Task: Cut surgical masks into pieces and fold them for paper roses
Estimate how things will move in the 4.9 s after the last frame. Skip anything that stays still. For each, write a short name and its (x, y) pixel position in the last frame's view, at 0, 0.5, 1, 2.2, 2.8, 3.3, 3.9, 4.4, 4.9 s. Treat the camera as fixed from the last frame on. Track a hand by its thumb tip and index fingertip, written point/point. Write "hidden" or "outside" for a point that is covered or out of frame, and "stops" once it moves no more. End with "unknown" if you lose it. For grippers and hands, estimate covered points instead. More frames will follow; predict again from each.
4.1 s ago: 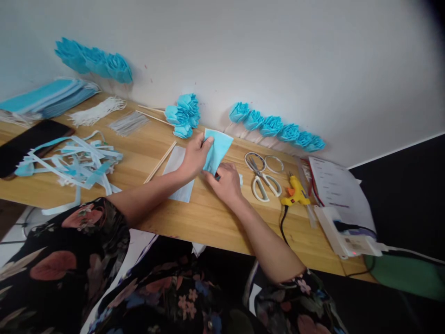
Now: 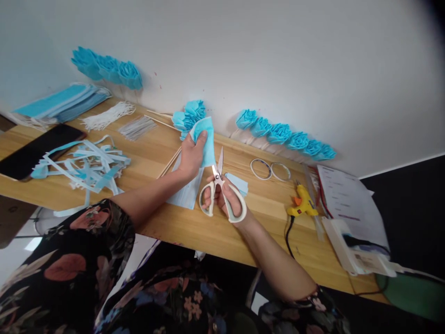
blue surgical mask piece: (205, 141) (206, 141) (206, 141) (211, 148) (211, 148) (211, 147) (212, 149) (216, 154) (216, 154)
left hand: (207, 129)/(207, 130) (206, 128)/(206, 129) (205, 128)/(206, 128) (212, 134)/(212, 135) (212, 134)/(211, 137) (212, 133)/(212, 139) (213, 135)/(213, 139) (219, 141)/(215, 150) (219, 140)/(215, 148)
right hand: (224, 182)/(209, 181) (225, 182)/(211, 181) (223, 183)/(210, 183) (230, 179)/(214, 172) (230, 181)/(219, 163) (230, 180)/(218, 164) (234, 181)/(217, 163) (235, 177)/(220, 162) (235, 178)/(224, 160)

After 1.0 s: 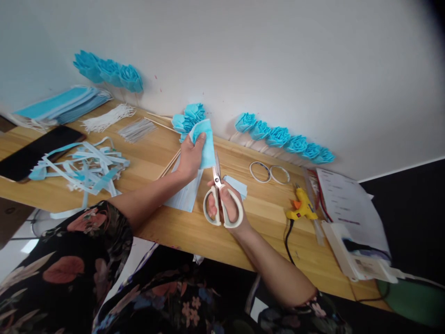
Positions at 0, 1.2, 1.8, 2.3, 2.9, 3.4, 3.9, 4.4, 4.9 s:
blue surgical mask piece: (205, 144) (210, 150) (210, 150) (210, 150) (211, 151) (215, 156) stops
left hand: (204, 131)/(205, 130) (211, 137)/(211, 138) (211, 137)/(210, 139) (211, 135)/(211, 141) (212, 137)/(212, 142) (218, 143)/(214, 153) (218, 143)/(214, 150) stops
right hand: (221, 186)/(209, 185) (228, 182)/(213, 175) (229, 184)/(218, 165) (229, 183)/(217, 166) (232, 183)/(216, 166) (234, 180)/(219, 164) (233, 181)/(223, 163) (231, 181)/(223, 162) (233, 179)/(217, 165)

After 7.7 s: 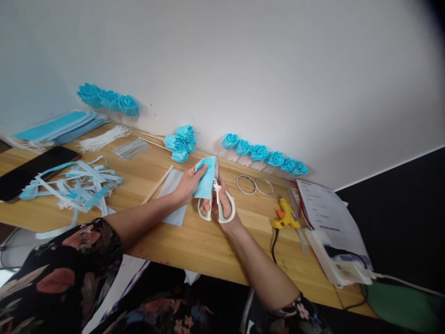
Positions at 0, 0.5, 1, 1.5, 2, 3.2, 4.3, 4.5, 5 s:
white-handled scissors: (216, 189) (216, 190) (216, 188) (218, 188) (222, 187) (228, 185) (250, 190) (264, 200) (264, 200)
blue surgical mask piece: (206, 177) (206, 178) (205, 177) (207, 179) (209, 181) (208, 181) (210, 185) (211, 195) (223, 183)
left hand: (212, 164)/(207, 172) (212, 164)/(208, 173) (212, 164)/(208, 172) (213, 166)/(209, 173) (216, 170)/(216, 178) (216, 169)/(212, 175) (220, 175)/(218, 173) (224, 185)/(221, 184) (219, 179)/(210, 185)
right hand: (222, 186)/(211, 172) (221, 186)/(215, 172) (219, 186)/(218, 171) (224, 186)/(214, 172) (227, 184)/(219, 170) (229, 181)/(230, 164) (241, 177)/(239, 172) (224, 183)/(221, 179) (241, 175)/(238, 186)

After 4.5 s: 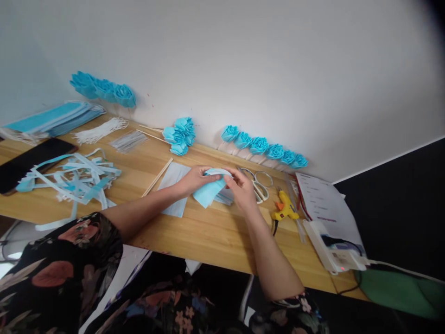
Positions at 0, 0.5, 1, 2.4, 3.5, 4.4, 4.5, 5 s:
blue surgical mask piece: (211, 187) (223, 175) (225, 171) (225, 169) (238, 169) (216, 178) (223, 175) (234, 168)
left hand: (224, 177)/(221, 176) (219, 171)/(210, 178) (219, 168)/(213, 171) (217, 164)/(209, 167) (222, 169)/(220, 182) (211, 156)/(211, 164) (207, 151)/(207, 165) (200, 172)/(200, 175)
right hand: (224, 175)/(221, 171) (241, 167)/(238, 178) (241, 168)/(240, 165) (242, 168)/(238, 171) (252, 167)/(250, 169) (228, 175)/(225, 175) (237, 172)/(235, 171) (248, 168)/(246, 169)

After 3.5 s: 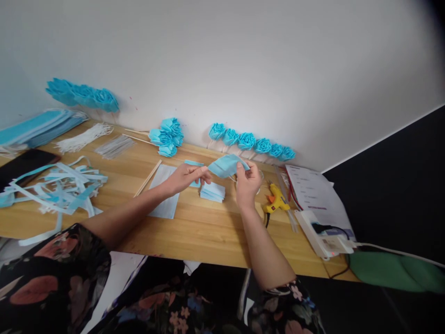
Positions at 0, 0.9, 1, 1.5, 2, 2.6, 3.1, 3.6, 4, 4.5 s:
blue surgical mask piece: (226, 166) (205, 177) (212, 173) (222, 165) (222, 166) (199, 170) (208, 172) stops
small blue mask piece: (194, 171) (194, 171) (194, 171) (194, 176) (188, 171) (177, 162) stops
left hand: (209, 167)/(209, 181) (198, 155)/(200, 163) (193, 150)/(195, 164) (191, 172)/(191, 175) (200, 161)/(198, 173) (202, 163)/(203, 167) (207, 171)/(210, 171) (208, 167)/(202, 173) (207, 168)/(201, 175) (206, 169)/(200, 176)
right hand: (239, 163)/(238, 165) (216, 173)/(214, 173) (224, 169)/(223, 169) (235, 164)/(234, 165) (237, 164)/(235, 166) (207, 181)/(201, 181) (219, 169)/(218, 170) (219, 170)/(220, 165) (217, 170)/(219, 160) (219, 169)/(217, 172)

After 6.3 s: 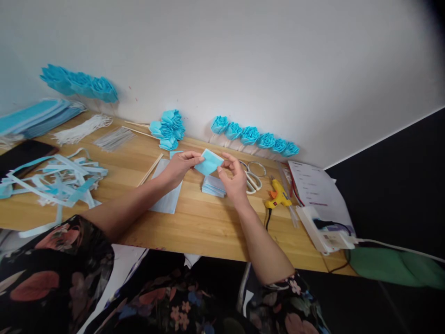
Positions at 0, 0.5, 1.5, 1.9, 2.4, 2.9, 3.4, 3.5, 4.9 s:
blue surgical mask piece: (209, 162) (209, 177) (214, 172) (214, 172) (214, 172) (209, 177) (211, 165) (209, 162) (208, 165)
left hand: (206, 159)/(202, 162) (213, 172)/(208, 174) (210, 170)/(206, 174) (211, 171)/(205, 173) (211, 170)/(207, 175) (211, 171)/(209, 172) (207, 161)/(202, 166) (206, 159)/(201, 163) (215, 175)/(211, 169)
right hand: (219, 168)/(221, 154) (215, 168)/(214, 171) (223, 164)/(221, 167) (223, 164)/(220, 166) (223, 163)/(222, 166) (213, 169)/(213, 173) (215, 170)/(217, 158) (216, 169)/(218, 157) (214, 167)/(215, 172)

